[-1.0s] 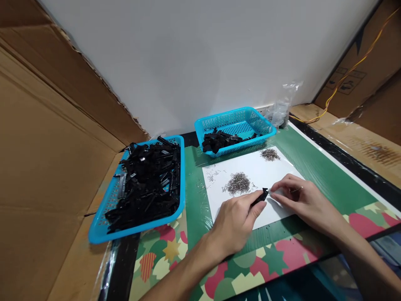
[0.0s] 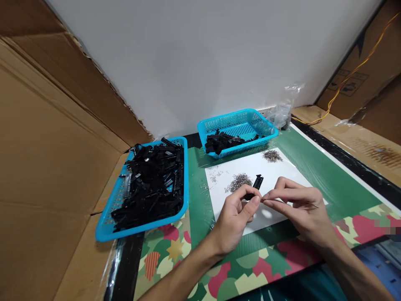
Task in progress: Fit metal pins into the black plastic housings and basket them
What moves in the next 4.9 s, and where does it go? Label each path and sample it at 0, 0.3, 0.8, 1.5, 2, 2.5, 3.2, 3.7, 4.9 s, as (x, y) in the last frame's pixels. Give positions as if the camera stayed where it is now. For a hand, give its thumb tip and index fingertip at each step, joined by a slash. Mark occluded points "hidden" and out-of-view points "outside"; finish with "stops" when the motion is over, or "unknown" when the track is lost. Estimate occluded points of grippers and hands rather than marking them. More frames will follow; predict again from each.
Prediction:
black plastic housing: (256, 186) (258, 187) (259, 188) (259, 190) (261, 191) (261, 192) (265, 202) stops
left hand: (262, 197)/(261, 202) (264, 201)/(261, 203) (265, 201)/(259, 205) (268, 205)/(265, 211) (271, 209)/(270, 216) (270, 209)/(271, 215) (273, 209)/(277, 215) (271, 206)/(277, 217) (272, 207)/(277, 218)
right hand: (267, 200)/(262, 197) (268, 203)/(262, 200) (269, 202)/(265, 204) (268, 204)/(267, 206) (271, 205)/(270, 211) (273, 203)/(274, 211) (274, 191)/(276, 198) stops

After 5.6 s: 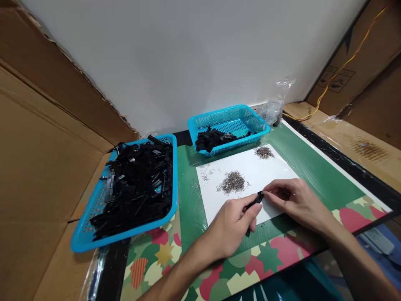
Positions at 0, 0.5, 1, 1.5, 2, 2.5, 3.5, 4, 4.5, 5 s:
black plastic housing: (256, 200) (256, 200) (256, 200) (257, 200) (258, 201) (260, 203) (245, 184) (230, 176) (234, 179) (247, 188)
thin metal pick tool: hidden hidden (289, 177) (280, 178) (276, 178) (276, 179) (284, 173) hidden hidden hidden
left hand: (263, 204)/(266, 214) (264, 204)/(265, 214) (263, 205)/(265, 218) (264, 208)/(268, 218) (262, 210)/(270, 214) (260, 213)/(271, 203) (250, 197)/(243, 173) (238, 190)/(242, 191) (244, 193)/(249, 193) (257, 206)/(254, 205)
right hand: (264, 191)/(264, 200) (266, 190)/(261, 195) (279, 178)/(268, 178) (269, 176)/(270, 192) (264, 178)/(270, 194) (263, 180)/(269, 195) (276, 172)/(275, 190) (249, 183)/(248, 184) (252, 192)/(256, 195) (256, 209)/(257, 208)

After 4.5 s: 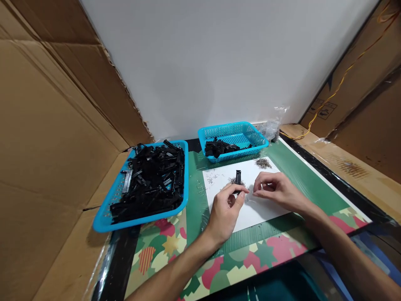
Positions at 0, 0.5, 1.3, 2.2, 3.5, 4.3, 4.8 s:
black plastic housing: (238, 180) (249, 187) (242, 184) (249, 188) (252, 189) (255, 197) (261, 203)
thin metal pick tool: hidden hidden hidden (274, 211) (272, 222) hidden hidden
left hand: (246, 192)/(250, 193) (257, 201)/(254, 203) (253, 194)/(250, 199) (246, 196)/(246, 178) (247, 200)/(252, 178) (250, 193)/(252, 182) (258, 214)/(258, 205)
right hand: (252, 193)/(256, 196) (256, 204)/(257, 203) (252, 194)/(252, 198) (258, 199)/(253, 200) (261, 202)/(253, 210) (259, 204)/(254, 207) (270, 204)/(262, 212)

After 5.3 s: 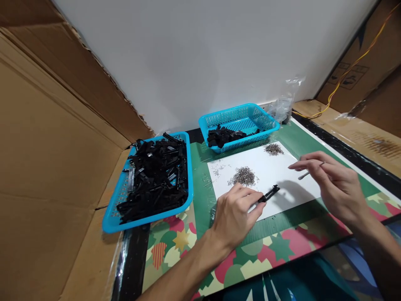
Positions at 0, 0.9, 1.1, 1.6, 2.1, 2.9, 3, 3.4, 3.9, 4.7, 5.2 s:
black plastic housing: (268, 195) (263, 199) (264, 200) (269, 190) (261, 185) hidden hidden hidden hidden hidden hidden
black plastic housing: hidden hidden hidden hidden hidden hidden hidden hidden hidden (234, 167) (242, 178)
thin metal pick tool: (309, 171) (274, 183) (275, 184) (304, 177) hidden hidden hidden hidden hidden hidden hidden
left hand: (263, 203)/(266, 199) (261, 202)/(261, 206) (260, 202)/(260, 205) (261, 198)/(265, 191) (255, 191)/(257, 180) (240, 191)/(250, 189) (241, 192)/(251, 191) (245, 197)/(254, 197) (249, 203)/(257, 201) (238, 175)/(241, 182) (244, 176)/(242, 191)
right hand: (308, 164)/(293, 173) (265, 180)/(273, 198) (267, 180)/(271, 198) (295, 178)/(296, 203) (271, 186)/(268, 187) (243, 128)/(251, 134) (237, 124)/(246, 133) (187, 144)/(188, 145) (176, 150)/(178, 151) (243, 173)/(244, 178) (274, 146)/(274, 150)

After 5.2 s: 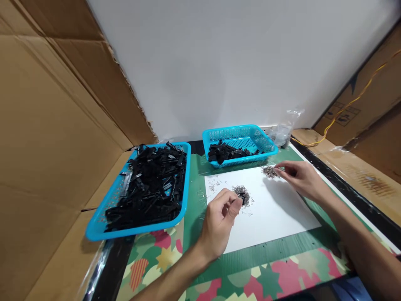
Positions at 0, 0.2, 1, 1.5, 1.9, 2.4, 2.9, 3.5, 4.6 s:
black plastic housing: (240, 199) (245, 200) (255, 231) (255, 222) (258, 221) (256, 216) (254, 213) (248, 211) (250, 205)
small metal pin: hidden hidden hidden hidden hidden (276, 188) (274, 189) (277, 180) (260, 200)
left hand: (241, 198)/(238, 213) (249, 205)/(241, 217) (264, 235)/(247, 241) (262, 221)/(247, 236) (263, 220)/(248, 235) (256, 211)/(243, 232) (249, 209)/(245, 231) (254, 209)/(244, 224) (250, 202)/(250, 218)
right hand: (274, 170)/(274, 174) (277, 172)/(275, 175) (273, 180)/(269, 178) (273, 180)/(269, 178) (273, 183)/(272, 184) (278, 186)/(279, 189) (277, 188)/(278, 191) (280, 181)/(281, 182) (266, 202)/(264, 204)

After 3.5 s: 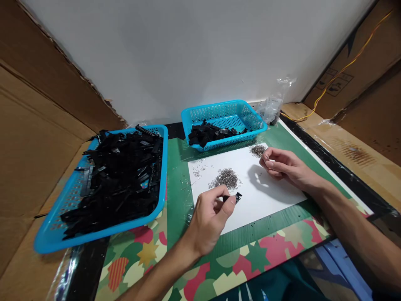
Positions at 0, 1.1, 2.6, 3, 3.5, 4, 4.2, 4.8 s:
black plastic housing: (233, 198) (235, 193) (255, 205) (257, 207) (258, 208) (256, 204) stops
small metal pin: (264, 161) (246, 185) (263, 196) (263, 196) hidden hidden hidden hidden
left hand: (239, 196)/(230, 212) (235, 190)/(236, 206) (258, 219)/(261, 207) (258, 221)/(266, 210) (258, 222)/(265, 211) (254, 218)/(262, 212) stops
right hand: (266, 163)/(267, 164) (252, 187)/(250, 188) (267, 199)/(267, 203) (267, 197)/(262, 187) (268, 196)/(266, 197) (267, 194)/(264, 198) stops

